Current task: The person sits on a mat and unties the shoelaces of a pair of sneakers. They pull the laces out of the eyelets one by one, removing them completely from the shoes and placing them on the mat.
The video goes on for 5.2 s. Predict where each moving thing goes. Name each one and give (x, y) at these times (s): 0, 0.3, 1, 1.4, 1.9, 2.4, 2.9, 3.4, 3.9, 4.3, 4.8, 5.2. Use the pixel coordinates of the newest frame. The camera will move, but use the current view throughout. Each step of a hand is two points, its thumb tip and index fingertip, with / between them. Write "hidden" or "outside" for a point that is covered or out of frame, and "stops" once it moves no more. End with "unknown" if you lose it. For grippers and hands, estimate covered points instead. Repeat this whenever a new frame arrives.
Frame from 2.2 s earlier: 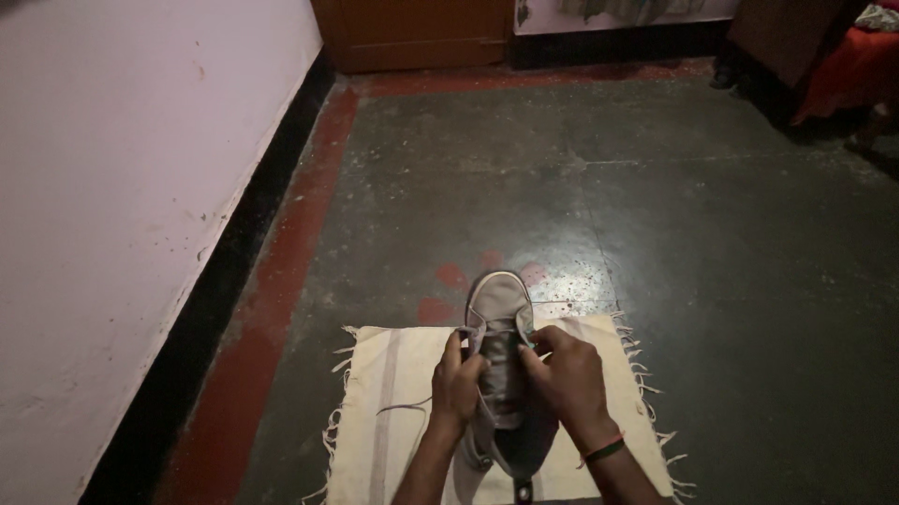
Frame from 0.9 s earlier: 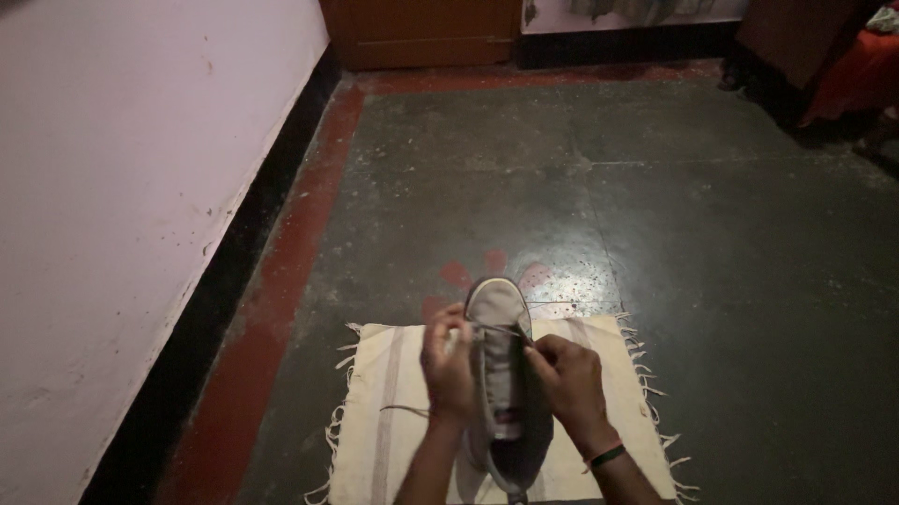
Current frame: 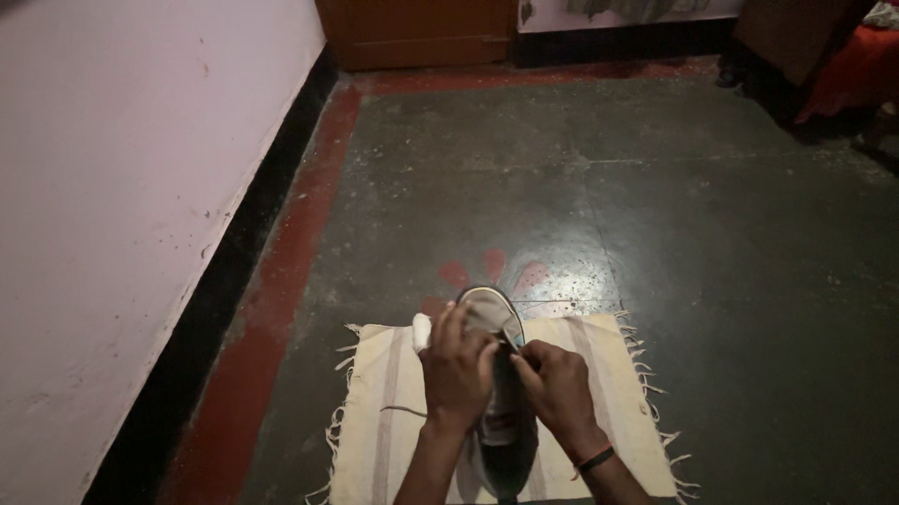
grey sneaker with blue stripe: (503, 393) (499, 386) (504, 388) (502, 385) (502, 388) (504, 387) (504, 386) (504, 380) (506, 379) stops
grey shoelace: (497, 341) (422, 322) (489, 332) (454, 342) (458, 321) (490, 338) (495, 333) (454, 367) (480, 343) (438, 329) (445, 347) (482, 339)
left hand: (490, 343)/(482, 330) (403, 320)/(400, 315) (476, 329)/(467, 320) (433, 318)/(422, 305) (439, 315)/(440, 317) (492, 346)/(481, 325) (491, 342)/(483, 336) (428, 325)/(416, 313) (484, 347)/(472, 353) (398, 305)/(413, 316) (426, 330)/(417, 321) (490, 338)/(479, 343)
right hand: (516, 356)/(521, 359) (521, 352)/(528, 354) (517, 351)/(525, 353) (522, 349)/(530, 353) (520, 351)/(526, 356) (521, 350)/(527, 355) (520, 349)/(524, 352) (527, 344)/(534, 349) stops

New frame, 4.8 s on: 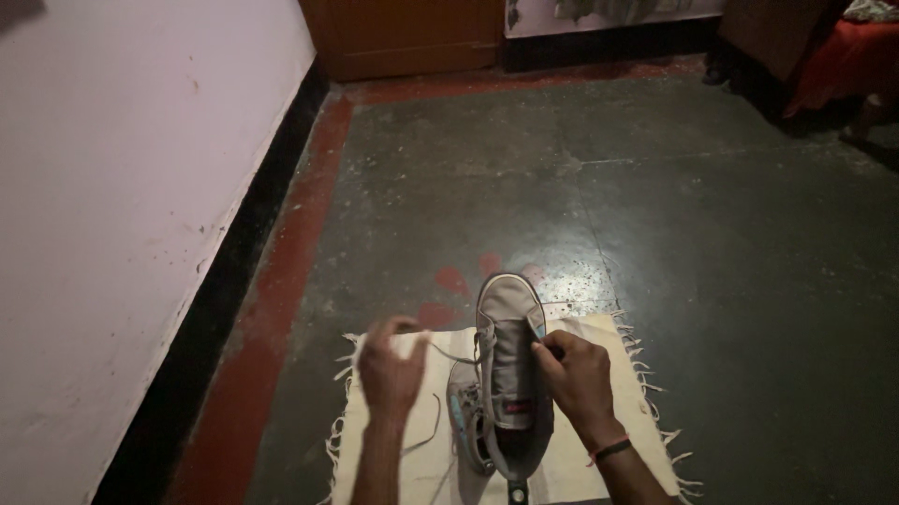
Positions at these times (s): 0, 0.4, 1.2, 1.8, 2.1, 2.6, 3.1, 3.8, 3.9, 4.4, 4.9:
grey sneaker with blue stripe: (513, 380) (513, 383) (514, 381) (515, 382) (514, 383) (520, 381) (520, 382) (522, 386) (522, 388) (532, 371) (532, 350)
grey shoelace: (444, 353) (481, 344) (432, 426) (439, 343) (386, 337) (405, 374) (408, 404) (411, 407) (410, 407) (418, 400) (422, 378)
left hand: (425, 337)/(415, 328) (489, 343)/(477, 348) (460, 337)/(449, 331) (409, 310)/(423, 319) (302, 329)/(328, 334) (374, 319)/(368, 305) (464, 333)/(461, 343) (501, 369)/(482, 362) (496, 369)/(483, 364) (502, 360)/(499, 371) (505, 355)/(503, 360)

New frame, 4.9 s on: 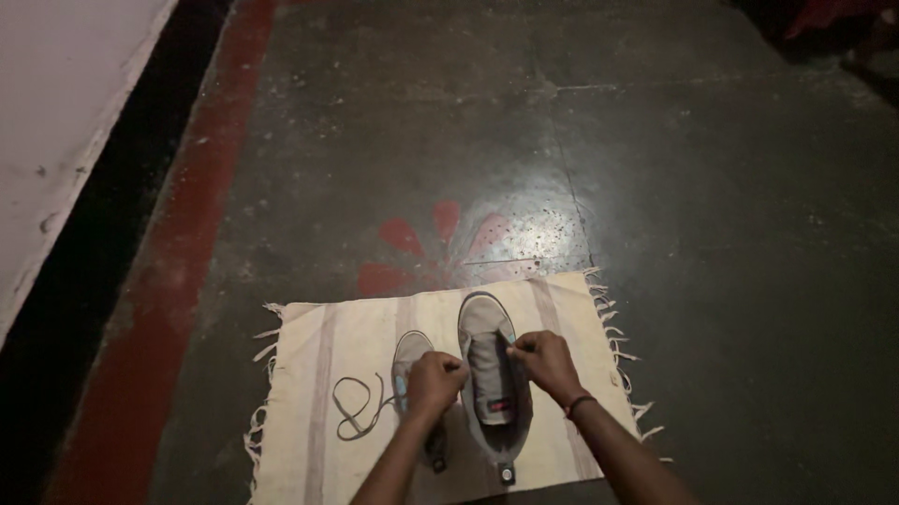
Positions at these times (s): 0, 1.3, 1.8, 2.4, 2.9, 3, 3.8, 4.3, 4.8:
grey sneaker with blue stripe: (493, 380) (485, 376) (485, 379) (502, 398) stops
grey shoelace: (360, 405) (333, 411) (332, 414) (446, 350) (465, 311) (469, 310) (531, 356) (553, 350) (600, 364)
left hand: (465, 369)/(463, 374) (461, 363)/(458, 364) (464, 368)/(459, 362) (441, 311)/(440, 294) (370, 298)/(365, 282) (368, 303)/(358, 285) (423, 368)/(409, 339) (526, 361)/(521, 384) (465, 293)/(462, 294)
right hand: (509, 351)/(513, 352) (501, 348)/(505, 351) (498, 348)/(503, 348) (467, 395)/(456, 401) (594, 322)/(584, 338) (609, 312)/(599, 332) (585, 313)/(577, 326) (603, 299)/(593, 301) (734, 319)/(723, 317)

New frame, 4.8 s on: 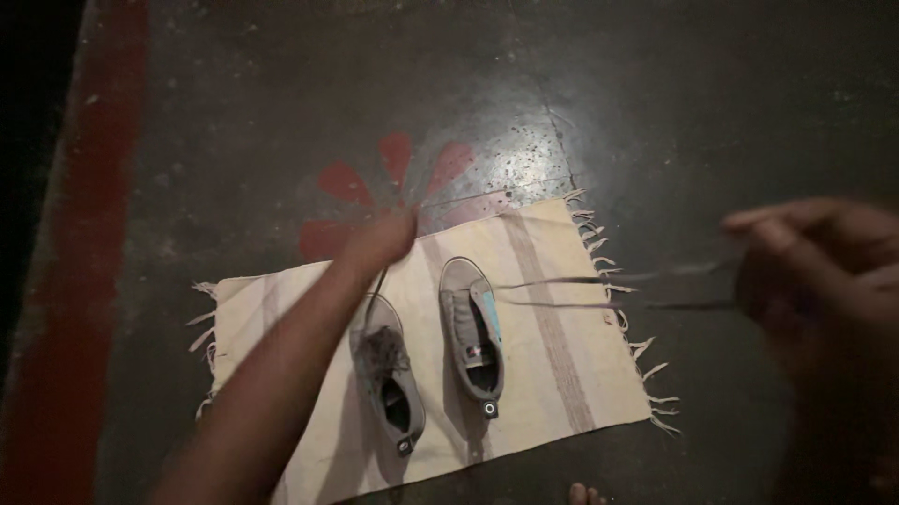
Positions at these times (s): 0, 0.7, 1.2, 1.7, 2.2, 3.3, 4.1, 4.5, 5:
grey shoelace: (576, 290) (527, 255) (534, 287) (535, 291) (523, 269) stops
grey shoelace: (379, 348) (379, 348) (379, 348) (379, 348) (379, 348) (396, 343) stops
left hand: (413, 219)/(412, 220) (539, 355)/(536, 354) (561, 420)/(548, 398) (550, 438)/(548, 434) (461, 470)/(455, 464) (364, 346)/(374, 342) (400, 364)/(391, 358) (392, 361)/(389, 355) (390, 354)/(389, 352)
right hand: (761, 229)/(742, 227) (560, 349)/(560, 341) (552, 423)/(563, 427) (559, 439)/(573, 439) (498, 390)/(514, 395) (422, 367)/(426, 340) (411, 348)/(409, 351) stops

